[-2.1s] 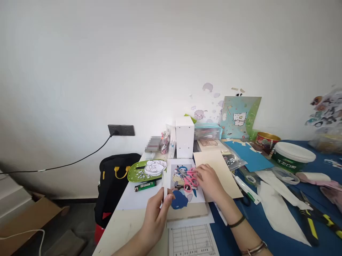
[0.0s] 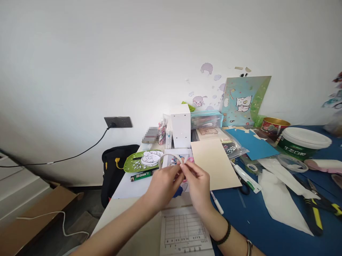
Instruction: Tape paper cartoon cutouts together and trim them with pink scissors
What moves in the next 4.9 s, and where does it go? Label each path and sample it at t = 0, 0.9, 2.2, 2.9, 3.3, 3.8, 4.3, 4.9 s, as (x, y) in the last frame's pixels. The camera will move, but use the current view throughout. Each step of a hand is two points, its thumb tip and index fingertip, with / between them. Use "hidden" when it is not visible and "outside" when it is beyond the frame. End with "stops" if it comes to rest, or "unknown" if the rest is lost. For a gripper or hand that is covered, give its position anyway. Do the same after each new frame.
white tape roll: (171, 164) (212, 144) (200, 165) (193, 204) (190, 208) (192, 211) (191, 204) (189, 208)
blue cartoon cutout with white back: hidden hidden (172, 167) (169, 175) (171, 179) (170, 182) (169, 177) (169, 177)
right hand: (182, 164)/(181, 160) (225, 141)/(224, 140) (204, 152)/(202, 154) (178, 173)/(178, 184) (174, 178)/(175, 189) (176, 179)/(176, 189) (177, 172)/(176, 180) (175, 175)/(174, 184)

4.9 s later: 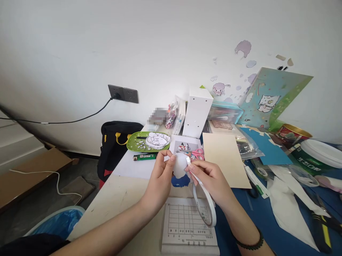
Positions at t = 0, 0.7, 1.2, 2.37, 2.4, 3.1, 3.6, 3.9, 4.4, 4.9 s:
white tape roll: (204, 203) (218, 199) (214, 201) (215, 210) (215, 210) (215, 214) stops
blue cartoon cutout with white back: (180, 165) (180, 167) (184, 181) (186, 170) (186, 170) (186, 170) (185, 170) (186, 170) (186, 170) (188, 165)
left hand: (176, 154)/(173, 161) (184, 157)/(183, 159) (190, 169)/(196, 169) (188, 172)/(184, 174) (187, 172)/(183, 175) (188, 176)/(182, 176) (188, 177)/(184, 177) (188, 175)/(184, 177) (189, 176)/(184, 177) (192, 180)/(187, 174)
right hand: (190, 165)/(186, 174) (202, 161)/(197, 172) (197, 179)/(193, 191) (191, 185)/(197, 195) (191, 185)/(197, 196) (190, 187)/(197, 197) (190, 187)/(198, 197) (190, 187)/(198, 197) (190, 185)/(194, 196) (192, 179)/(201, 189)

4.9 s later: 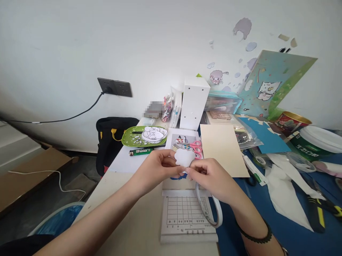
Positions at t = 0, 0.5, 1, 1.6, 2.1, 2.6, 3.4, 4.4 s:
white tape roll: (209, 205) (208, 204) (211, 183) (214, 158) (204, 175) (193, 194) (200, 189) (180, 182)
blue cartoon cutout with white back: (184, 158) (183, 158) (199, 181) (185, 179) (181, 172) (181, 168) (175, 168) (175, 168)
left hand: (188, 173)/(183, 167) (191, 167)/(184, 167) (174, 146)/(184, 174) (193, 168)/(188, 175) (188, 161)/(188, 166) (186, 157)/(186, 162) (182, 159)/(174, 163) (180, 159)/(175, 154)
right hand: (189, 172)/(198, 181) (191, 171)/(193, 179) (204, 168)/(203, 176) (192, 167)/(190, 159) (192, 165)/(190, 165) (193, 169)/(186, 152) (193, 169)/(194, 150) (215, 163)/(199, 144)

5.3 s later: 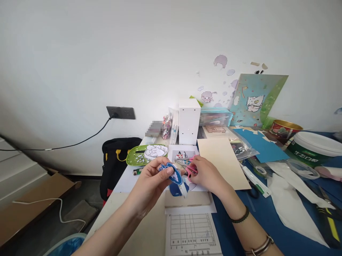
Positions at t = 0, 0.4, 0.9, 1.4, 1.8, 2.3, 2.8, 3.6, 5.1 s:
white tape roll: (182, 186) (181, 193) (176, 191) (175, 192) (178, 195) (180, 196) (180, 199) hidden hidden
blue cartoon cutout with white back: (171, 173) (173, 175) (172, 173) (173, 174) (176, 179) (177, 182) (177, 184) stops
pink scissors: (190, 169) (197, 165) (208, 185) (205, 192) (205, 195) (204, 198) (204, 199) (202, 202) (204, 198)
left hand: (173, 168)/(169, 168) (171, 168)/(172, 172) (169, 165)/(174, 170) (169, 166)/(175, 171) (173, 171)/(173, 177) (177, 173)/(173, 179) (176, 171)/(173, 181) (177, 174)/(173, 182) (177, 178)/(173, 182)
right hand: (192, 175)/(192, 173) (197, 174)/(195, 165) (213, 198)/(193, 198) (200, 215)/(187, 213) (196, 214)/(187, 218) (192, 220)/(197, 217) (192, 223)/(196, 216) (188, 226)/(194, 221) (195, 234)/(194, 221)

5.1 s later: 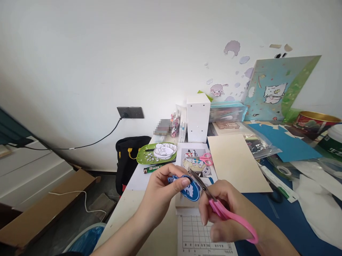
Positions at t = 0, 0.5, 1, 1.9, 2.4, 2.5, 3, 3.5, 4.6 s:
white tape roll: hidden (195, 208) (206, 196) (197, 179) (203, 161) (212, 157) (205, 158) (202, 160) (205, 164)
blue cartoon cutout with white back: (188, 188) (190, 191) (179, 187) (177, 181) (179, 180) (179, 181) (181, 176) (180, 173) (182, 169)
pink scissors: (219, 206) (240, 190) (214, 160) (202, 166) stops
left hand: (188, 180)/(183, 184) (193, 181)/(188, 185) (177, 175)/(177, 180) (173, 171)/(172, 177) (187, 177)/(184, 183) (188, 178)/(188, 182) (183, 179)/(196, 188) (180, 176)/(191, 180) (183, 163)/(183, 168)
right hand: (210, 247)/(207, 228) (236, 210)/(218, 201) (210, 159)/(214, 161) (197, 159)/(193, 185) (210, 149)/(202, 156) (216, 145)/(208, 149) (200, 159)/(205, 166) (192, 172)/(207, 166) (212, 147)/(207, 155)

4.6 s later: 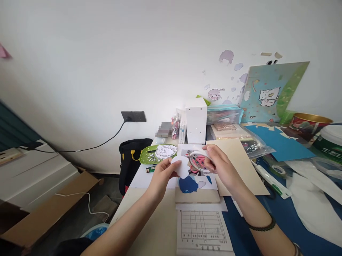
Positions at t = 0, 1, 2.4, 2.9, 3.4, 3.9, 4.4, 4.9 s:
white tape roll: (201, 162) (200, 206) (190, 187) (210, 178) (195, 196) (194, 199) stops
blue cartoon cutout with white back: (181, 166) (175, 162) (181, 167) (184, 165) (182, 157) stops
left hand: (181, 161)/(182, 166) (178, 159)/(176, 158) (179, 160)/(182, 159) (182, 163)/(183, 164) (180, 161)/(184, 163) (181, 163)/(184, 161) (176, 162)/(177, 161) (176, 162)/(178, 162)
right hand: (207, 147)/(203, 154) (179, 170)/(178, 178) (186, 163)/(190, 157) (202, 149)/(201, 152) (183, 166)/(178, 168) (183, 166)/(178, 170) stops

